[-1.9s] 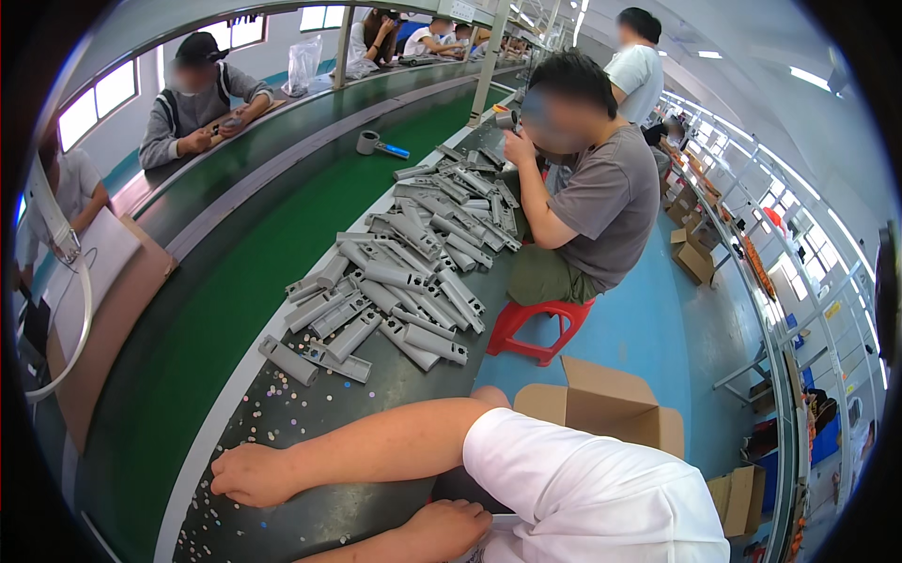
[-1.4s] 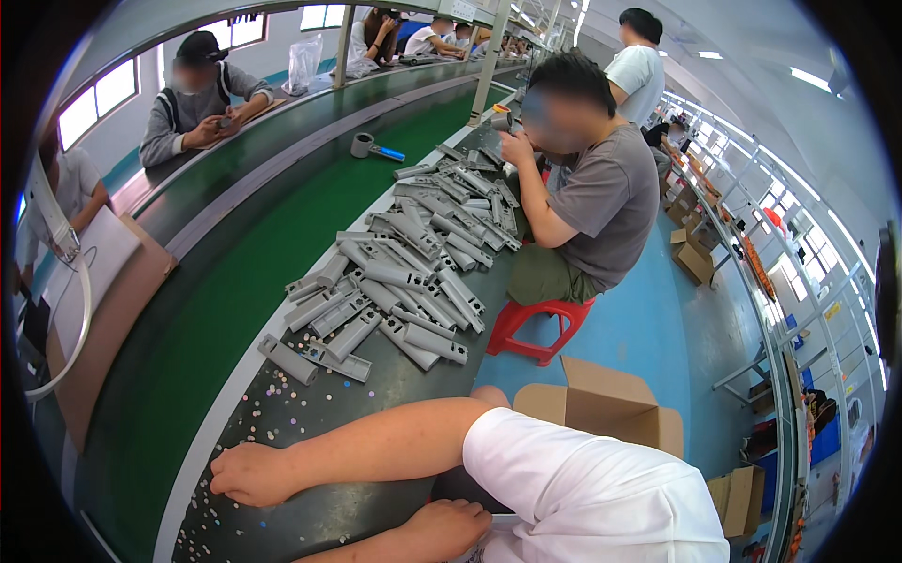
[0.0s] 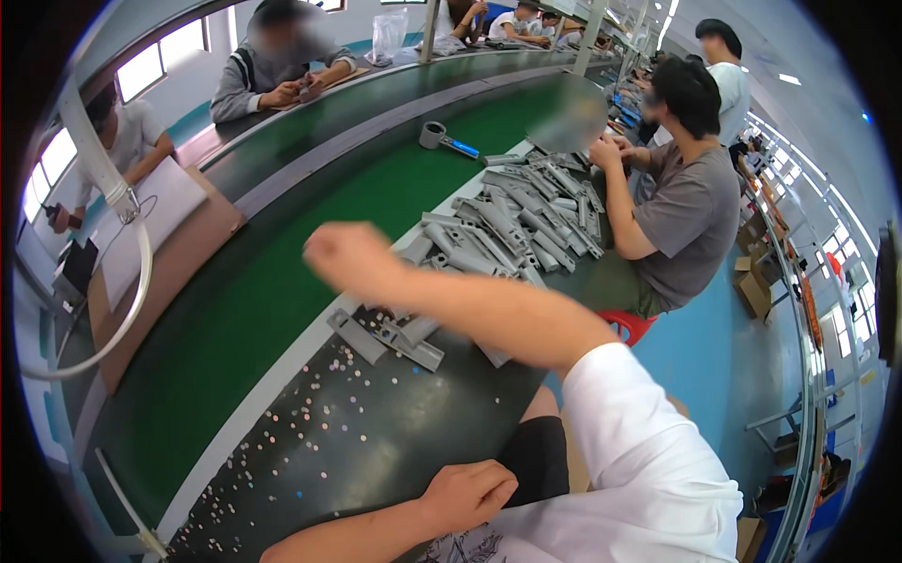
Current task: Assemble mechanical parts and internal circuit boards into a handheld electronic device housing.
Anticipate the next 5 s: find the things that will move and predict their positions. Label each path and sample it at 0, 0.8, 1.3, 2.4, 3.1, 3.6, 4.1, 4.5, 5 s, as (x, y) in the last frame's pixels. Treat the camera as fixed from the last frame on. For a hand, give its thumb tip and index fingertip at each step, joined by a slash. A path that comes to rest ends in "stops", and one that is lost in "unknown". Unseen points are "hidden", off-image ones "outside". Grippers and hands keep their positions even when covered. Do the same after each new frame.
gray handheld fan body with blue battery: (443, 138) (426, 185) (386, 488) (389, 553) (393, 552) (394, 551) (395, 531) (395, 530) (395, 538)
gray plastic handle cover: (357, 336) (357, 336) (357, 336) (402, 460) (439, 541) (440, 541) (436, 546) stops
left hand: (512, 486)/(509, 484) (499, 465)/(499, 466) (369, 475)/(379, 446) (366, 533)/(379, 495) (374, 551)/(404, 504) (382, 556)/(408, 505) (391, 557)/(407, 504) (400, 558)/(408, 504) (425, 538)/(413, 504)
right hand: (318, 248)/(320, 252) (446, 201)/(452, 193) (416, 490)/(405, 455) (437, 468)/(425, 445) (480, 547)/(465, 535) (478, 548)/(463, 537) (478, 547)/(463, 533) (472, 547)/(462, 534) (476, 555)/(465, 538)

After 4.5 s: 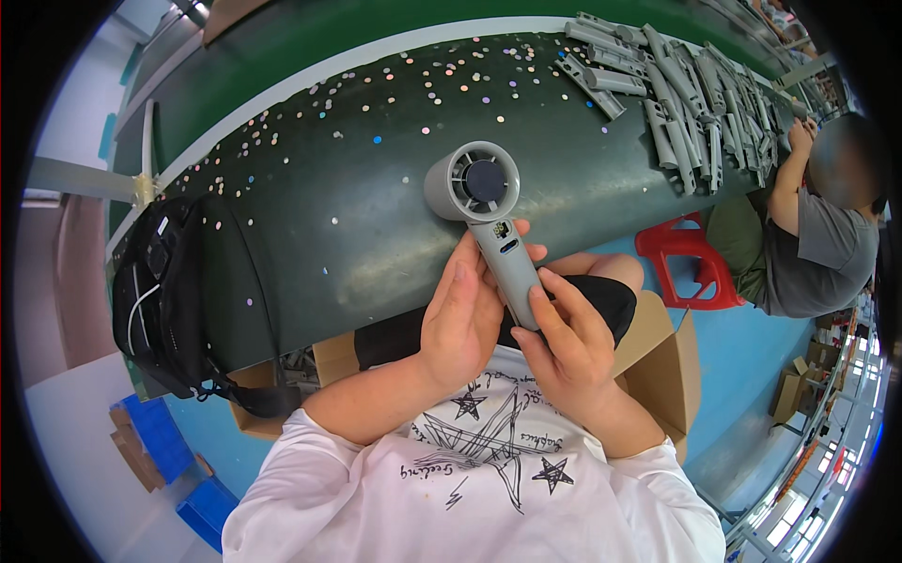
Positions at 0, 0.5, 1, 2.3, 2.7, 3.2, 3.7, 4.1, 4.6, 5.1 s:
gray handheld fan body with blue battery: (483, 214) (468, 231) (482, 231) (501, 282) (505, 277) (505, 293) (500, 283) (500, 280) (507, 291) (506, 291)
gray plastic handle cover: (512, 272) (504, 280) (540, 294) (565, 321) (567, 318) (574, 332) (569, 321) (568, 318) (574, 328) (569, 327)
left hand: (456, 261)/(503, 213) (495, 265)/(504, 221) (495, 268)/(504, 221) (539, 334)/(450, 211) (536, 327)/(451, 210) (538, 344)/(447, 221) (533, 333)/(445, 215) (534, 330)/(440, 215) (542, 347)/(457, 216) (539, 341)/(460, 222)
right hand: (519, 329)/(533, 294) (517, 341)/(533, 301) (521, 319)/(519, 273) (561, 358)/(584, 316) (558, 354)/(576, 318) (553, 362)/(579, 329) (560, 360)/(574, 318) (550, 347)/(568, 314) (556, 365)/(570, 325) (563, 363)/(570, 324)

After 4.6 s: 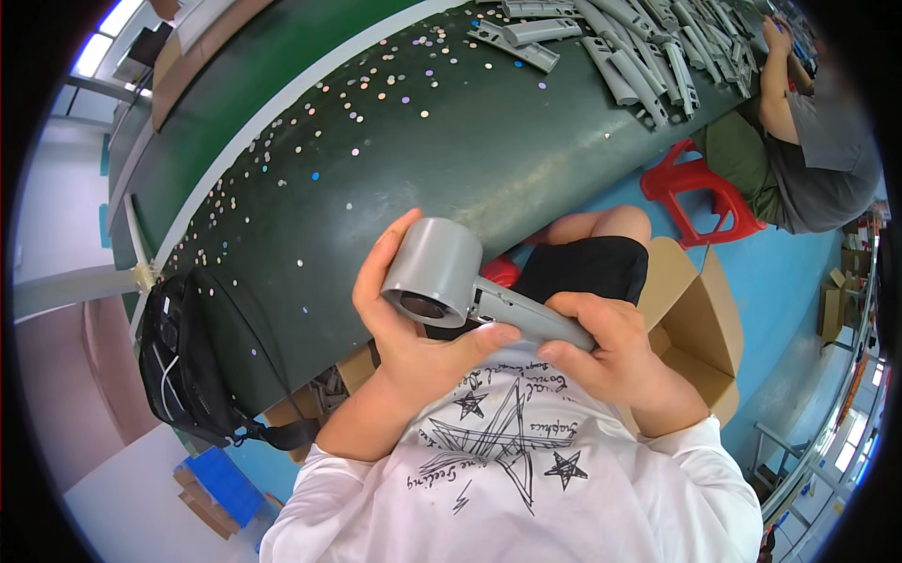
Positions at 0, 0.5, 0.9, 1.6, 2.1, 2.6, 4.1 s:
gray handheld fan body with blue battery: (464, 291) (465, 290) (473, 284) (507, 283) (496, 249) (516, 249) hidden
gray plastic handle cover: (530, 320) (528, 317) (532, 311) (545, 306) (537, 298) (558, 304) hidden
left hand: (515, 341)/(386, 234) (514, 333)/(391, 238) (513, 327)/(400, 235) (521, 307)/(449, 212) (522, 316)/(429, 185) (506, 278)/(469, 177) (548, 377)/(550, 369)
right hand: (541, 353)/(546, 309) (551, 349)/(548, 307) (543, 340)/(548, 307) (553, 330)/(538, 311) (565, 290)/(527, 321) (569, 284)/(530, 342) (469, 303)/(441, 259)

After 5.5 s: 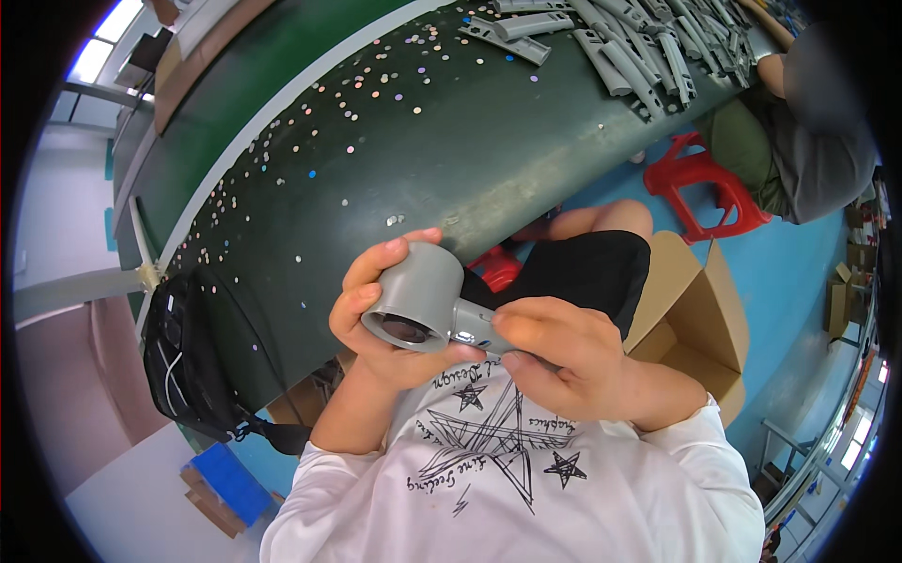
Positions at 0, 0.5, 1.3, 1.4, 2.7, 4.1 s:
gray handheld fan body with blue battery: (444, 312) (412, 26) (218, 17) (218, 17) hidden hidden
gray plastic handle cover: (483, 334) (461, 49) (234, 19) (234, 19) hidden hidden
gray handheld fan body with blue battery: hidden outside outside outside (388, 229) (419, 213)
gray plastic handle cover: (507, 41) (507, 41) (507, 41) (507, 41) (482, 74) (466, 156)
left hand: (485, 358)/(371, 285) (574, 217)/(563, 209) (598, 243)/(604, 230) (596, 237)/(601, 229) (350, 241)/(397, 207) (342, 262)/(375, 208)
right hand: (510, 354)/(499, 327) (436, 20)/(421, 36) outside outside (514, 98)/(515, 72) (497, 179)/(487, 139)

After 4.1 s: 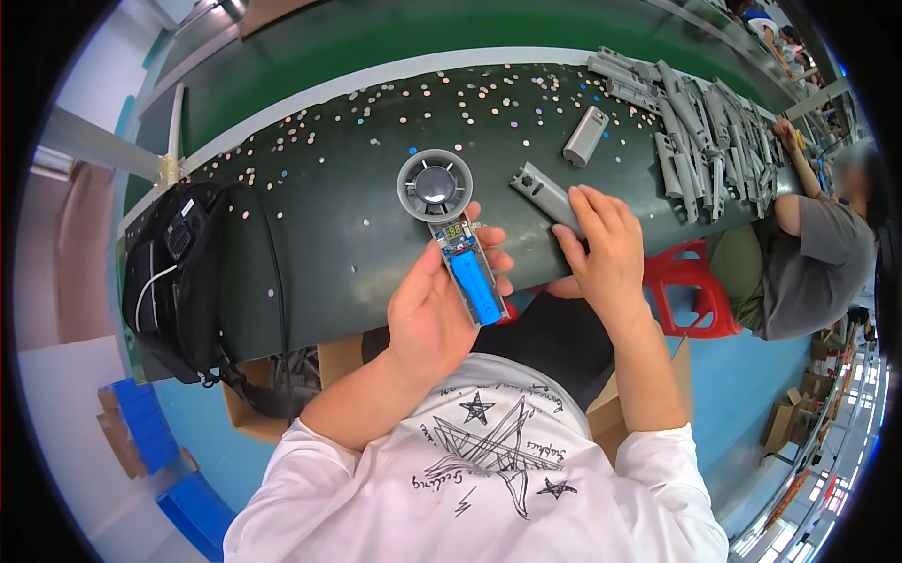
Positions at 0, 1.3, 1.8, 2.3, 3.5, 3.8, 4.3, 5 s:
gray handheld fan body with blue battery: (451, 229) (465, 231) (467, 237) (454, 246) (451, 289) (456, 288) stops
gray plastic handle cover: (550, 198) (514, 274) (510, 276) (508, 286) (536, 321) (539, 321) (538, 323) (547, 335)
left hand: (428, 242)/(474, 208) (468, 258)/(502, 218) (478, 263)/(501, 220) (478, 263)/(511, 223) (536, 331)/(459, 234) (541, 332)/(481, 229) (540, 326)/(481, 231) (547, 341)/(496, 220)
right hand: (566, 227)/(575, 193) (538, 310)/(550, 269) (530, 313)/(539, 278) (536, 323)/(556, 276) (555, 350)/(580, 314) (546, 344)/(573, 314) (553, 350)/(572, 322) (554, 360)/(580, 328)

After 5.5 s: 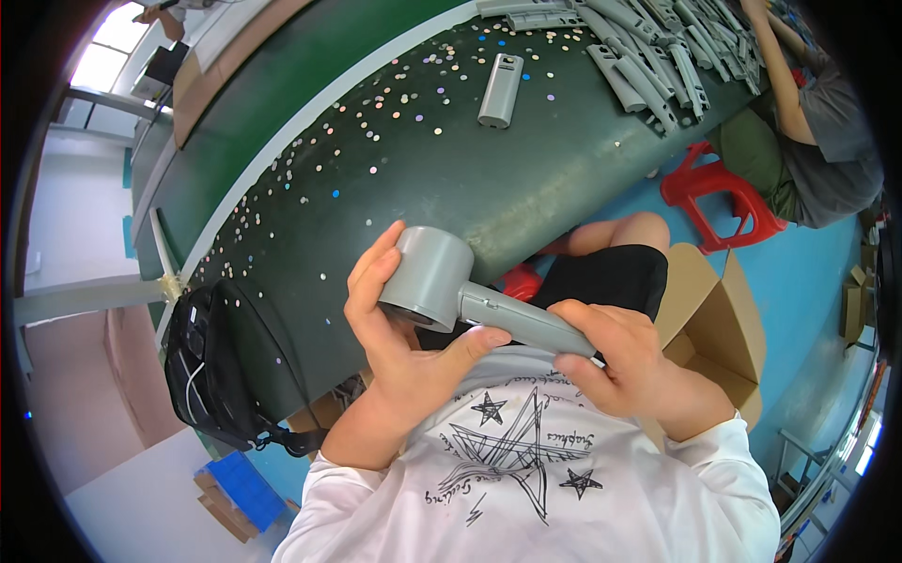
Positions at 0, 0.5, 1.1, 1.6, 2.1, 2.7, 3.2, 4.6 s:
gray handheld fan body with blue battery: (457, 296) (459, 293) (479, 292) (491, 290) (488, 276) (522, 292) hidden (479, 263)
gray plastic handle cover: (524, 328) (526, 324) (531, 320) (535, 313) (534, 310) hidden hidden (525, 292)
left hand: (506, 336)/(389, 250) (506, 336)/(388, 243) (518, 334)/(425, 241) (517, 320)/(437, 249) (511, 323)/(415, 212) (533, 413)/(511, 311) (503, 339)/(508, 327) (514, 324)/(412, 203)
right hand: (556, 359)/(553, 312) (542, 358)/(550, 310) (531, 352)/(548, 310) (531, 336)/(547, 309) (542, 341)/(534, 278) (519, 340)/(488, 292) (456, 329)/(435, 310) (528, 315)/(527, 267)

